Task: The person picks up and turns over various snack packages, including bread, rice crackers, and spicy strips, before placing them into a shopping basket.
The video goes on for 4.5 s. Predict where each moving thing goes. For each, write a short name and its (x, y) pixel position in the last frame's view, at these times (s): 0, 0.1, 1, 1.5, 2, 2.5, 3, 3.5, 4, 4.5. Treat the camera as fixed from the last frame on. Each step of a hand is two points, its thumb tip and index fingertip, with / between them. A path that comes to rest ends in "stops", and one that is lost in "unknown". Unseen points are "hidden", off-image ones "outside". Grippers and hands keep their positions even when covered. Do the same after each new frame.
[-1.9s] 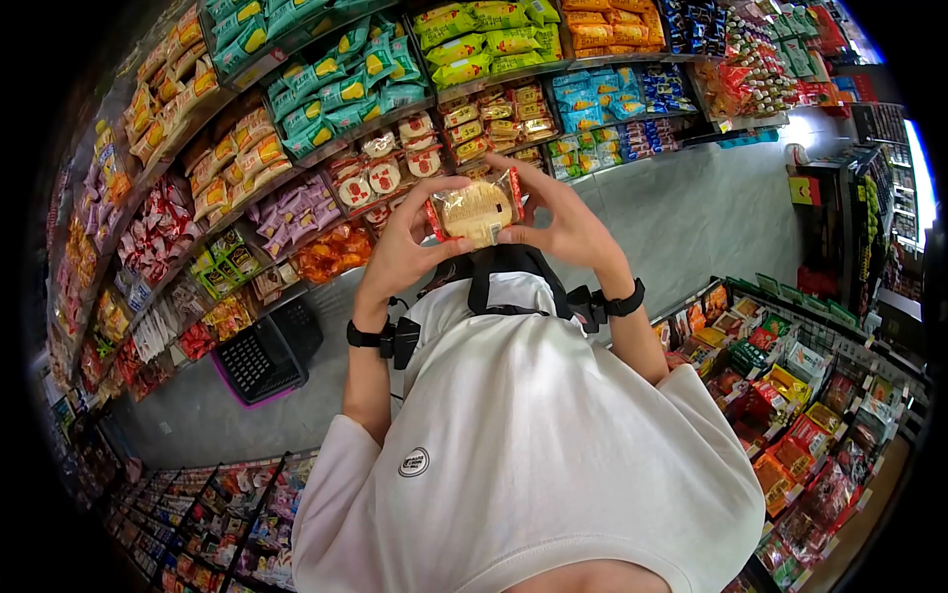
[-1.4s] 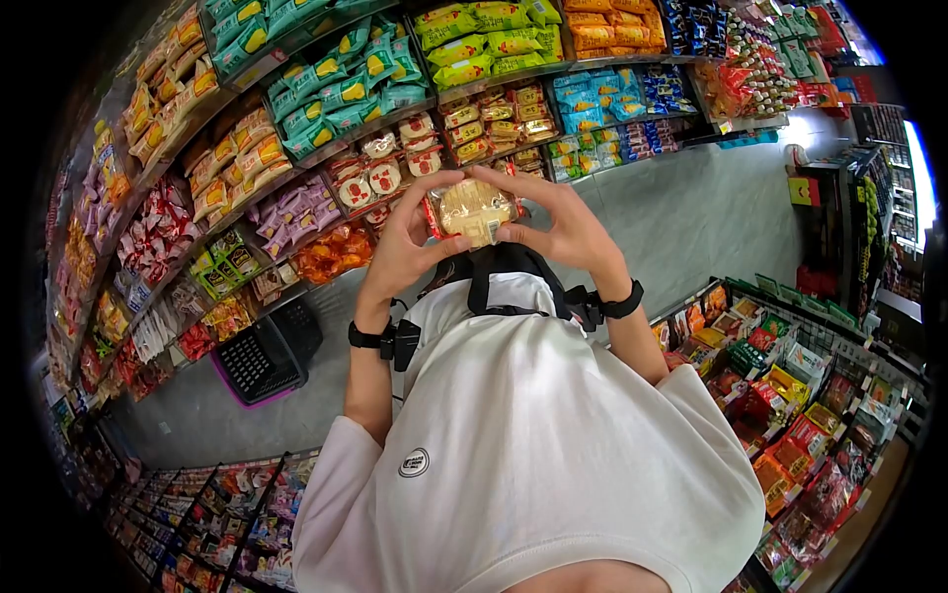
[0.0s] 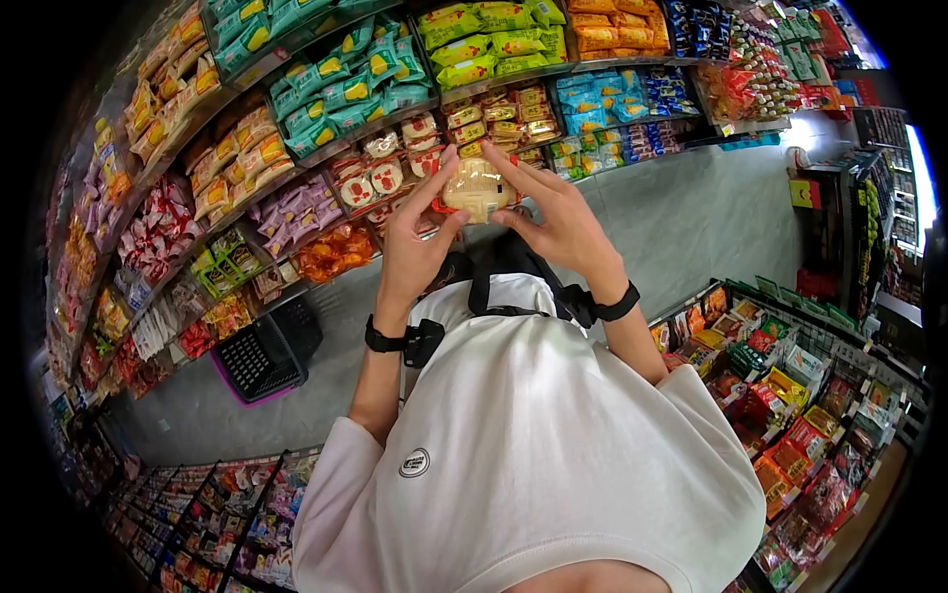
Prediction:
round rice cracker pack, clear and red wrapper: (477, 188) (477, 187) (474, 192) (481, 211) (480, 212) (486, 212) (475, 208) (435, 228) (417, 234) (353, 179)
left hand: (465, 207)/(450, 150) (467, 208)/(452, 150) (463, 208)/(445, 158) (471, 230)/(462, 175) (471, 230)/(464, 178) (474, 233)/(465, 178) (469, 232)/(453, 173) (449, 247)/(411, 195) (413, 225)/(414, 201) (372, 162)/(335, 177)
right hand: (497, 220)/(487, 143) (496, 219)/(490, 142) (493, 217)/(501, 139) (509, 181)/(503, 175) (510, 181)/(503, 174) (517, 185)/(510, 174) (507, 191)/(511, 158) (475, 239)/(456, 192) (454, 251)/(452, 235) (526, 259)/(523, 236)

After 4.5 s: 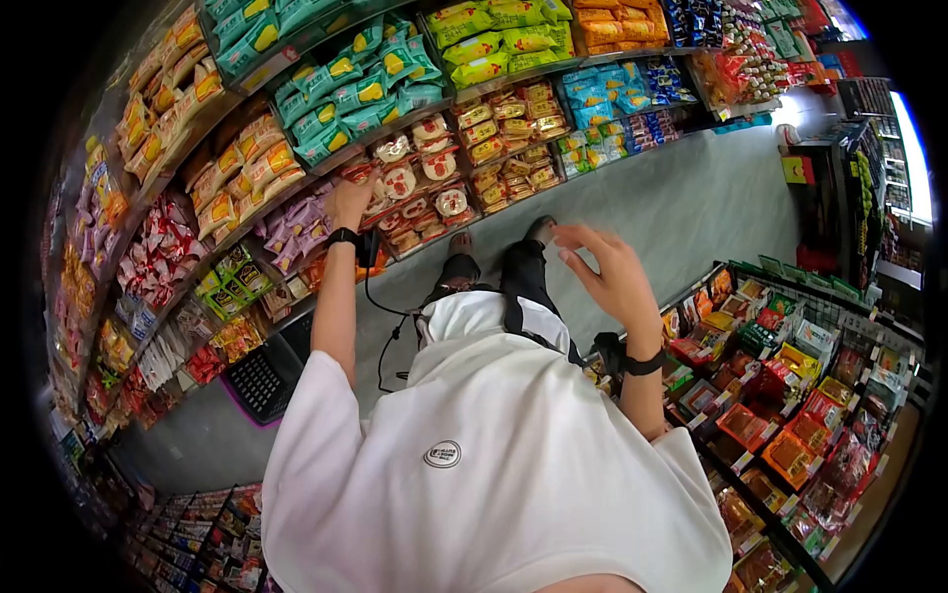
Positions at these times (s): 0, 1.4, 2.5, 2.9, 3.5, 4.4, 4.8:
light blue snack packet: hidden hidden (612, 86) (640, 112) (657, 128) (659, 144) (659, 139)
left hand: (383, 168)/(343, 186) (445, 194)/(445, 188) (530, 197)/(528, 185) (631, 151)/(619, 116) (638, 137)/(620, 107) (629, 163)/(622, 136) (631, 163)/(624, 139)
right hand: (568, 255)/(563, 233) (631, 167)/(627, 158) (585, 95)/(607, 69) (646, 126)/(647, 86) (685, 142)/(684, 103) (698, 135)/(693, 106) (700, 134)/(700, 121)

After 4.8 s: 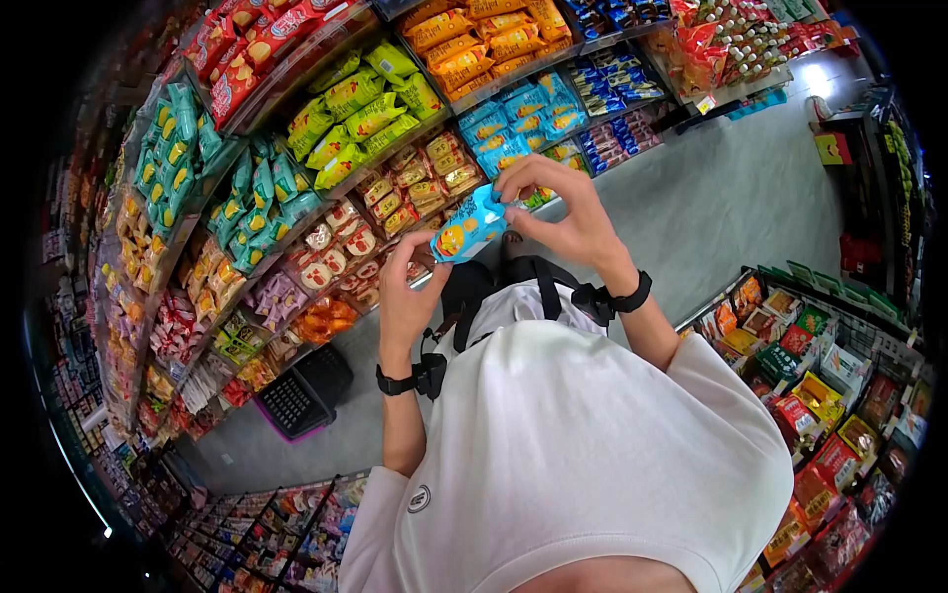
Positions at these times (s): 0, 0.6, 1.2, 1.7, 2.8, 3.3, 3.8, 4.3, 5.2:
light blue snack packet: (470, 227) (470, 227) (470, 223) (475, 220) (502, 128) (492, 137) stops
left hand: (447, 260)/(435, 234) (446, 259)/(436, 233) (446, 257)/(436, 230) (453, 252)/(440, 226) (411, 267)/(400, 253) (398, 275)/(389, 259) (363, 298)/(354, 283) (345, 309)/(337, 296) (289, 307)/(283, 296)
right hand: (512, 212)/(507, 192) (513, 206)/(510, 199) (507, 203)/(508, 196) (515, 194)/(508, 173) (511, 133)/(497, 110) (486, 141)/(477, 120) (414, 198)/(394, 173) (397, 221)/(382, 194) (398, 224)/(384, 202)

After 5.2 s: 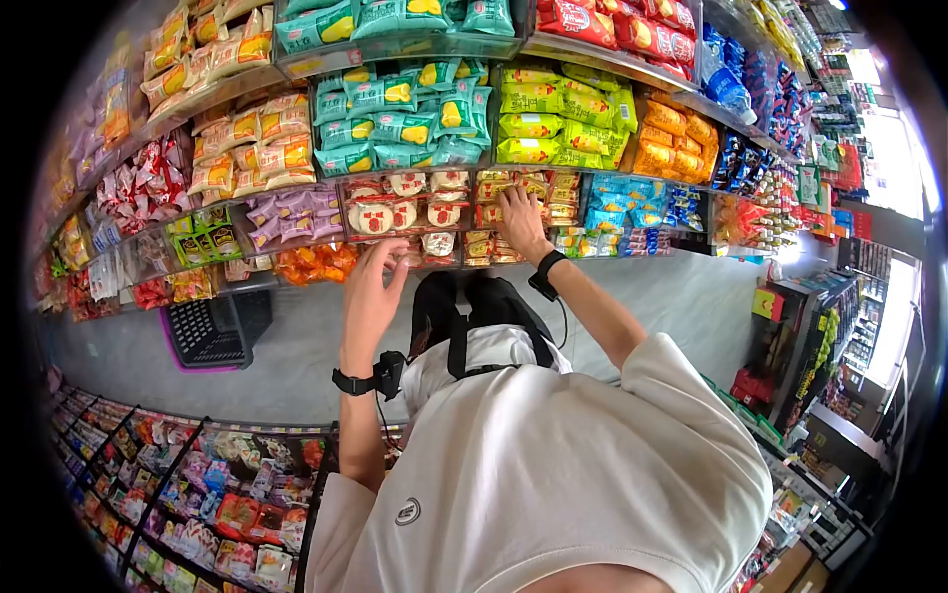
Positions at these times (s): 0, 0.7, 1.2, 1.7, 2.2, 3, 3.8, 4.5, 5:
yellow and red biscuit pack: (517, 199) (511, 206) (579, 238) (667, 256) (667, 266) (642, 259) (629, 267) (616, 247) (615, 256)
yellow and red biscuit pack: hidden hidden (553, 236) (653, 251) (652, 265) (625, 265) (610, 275) (600, 257) (604, 263)
left hand: (407, 259)/(403, 241) (466, 282)/(458, 266) (549, 271)/(528, 236) (650, 267)/(645, 232) (669, 288)/(666, 240) (673, 281)/(670, 242) (659, 287)/(656, 242) (643, 254)/(634, 221) (628, 251)/(618, 222)
right hand: (497, 220)/(501, 194) (502, 215)/(495, 198) (574, 256)/(568, 214) (669, 281)/(672, 233) (660, 291)/(660, 246) (632, 295)/(630, 258) (619, 300)/(618, 263) (651, 282)/(670, 240) (634, 281)/(645, 250)

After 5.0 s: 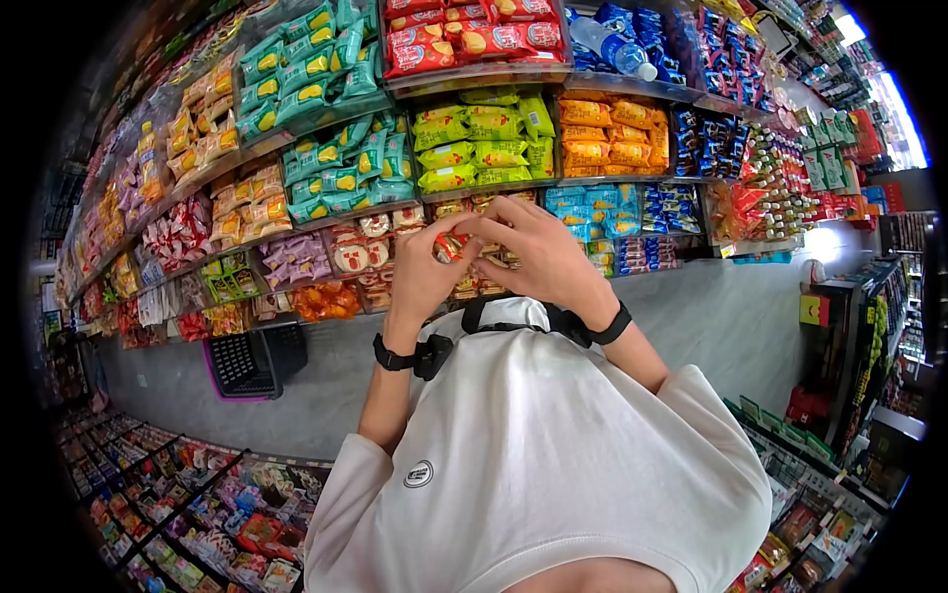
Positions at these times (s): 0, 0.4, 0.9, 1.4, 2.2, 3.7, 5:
yellow and red biscuit pack: (456, 242) (451, 240) (445, 248) (440, 258) (416, 245) (431, 258) (454, 258)
yellow and red biscuit pack: (444, 249) (451, 225) (453, 233) (445, 244) (421, 228) (443, 244) (453, 249)
left hand: (481, 237)/(469, 212) (433, 197)/(447, 182) (419, 208)/(442, 186) (410, 222)/(433, 196) (369, 213)/(400, 189) (395, 228)/(422, 201) (432, 241)/(432, 233)
right hand: (481, 262)/(472, 227) (481, 263)/(487, 225) (478, 259)/(493, 244) (477, 267)/(484, 251) (453, 271)/(472, 249) (466, 276)/(483, 250) (485, 263)/(495, 251)

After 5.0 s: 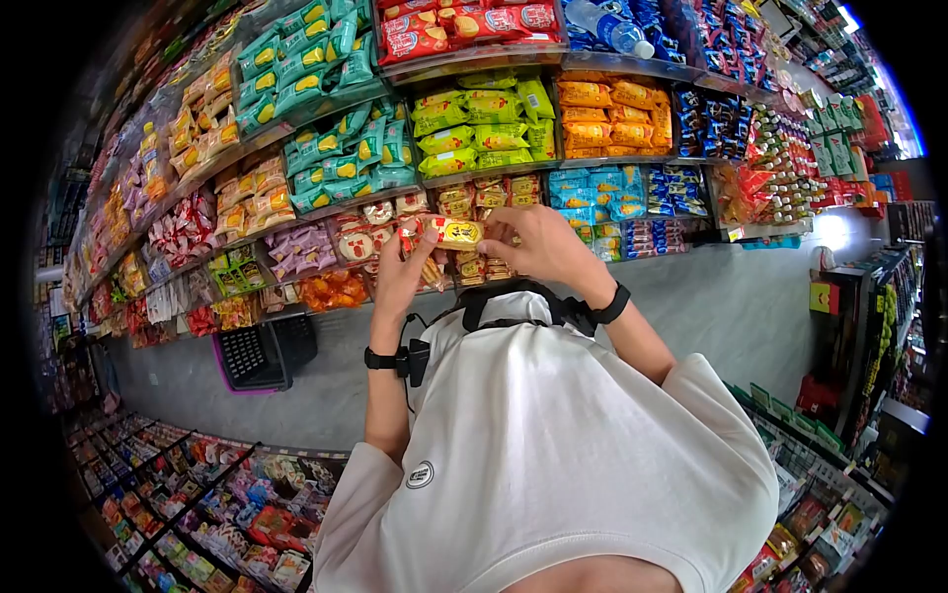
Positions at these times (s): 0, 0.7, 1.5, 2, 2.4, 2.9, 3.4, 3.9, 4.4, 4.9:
yellow and red biscuit pack: (456, 242) (486, 227) (462, 247) (457, 229) stops
yellow and red biscuit pack: (452, 230) (391, 265) (412, 289) (445, 265) (510, 201) (512, 187) (516, 190) (523, 192) (528, 202) (528, 202)
left hand: (430, 222)/(431, 215) (410, 245)/(410, 233) (399, 272)/(397, 269) (434, 256)/(425, 248) (380, 301)/(374, 288) (374, 314)/(369, 300) (380, 294)/(380, 283) (387, 291)/(389, 282) (387, 262)/(387, 259) (439, 268)/(418, 268)
right hand: (484, 244)/(494, 231) (491, 227)/(496, 214) (450, 264)/(443, 249) (455, 269)/(446, 243) (500, 210)/(501, 189) (506, 192)/(503, 174) (503, 205)/(499, 184) (502, 207)/(496, 189) (516, 276)/(512, 275) (553, 306)/(551, 305)

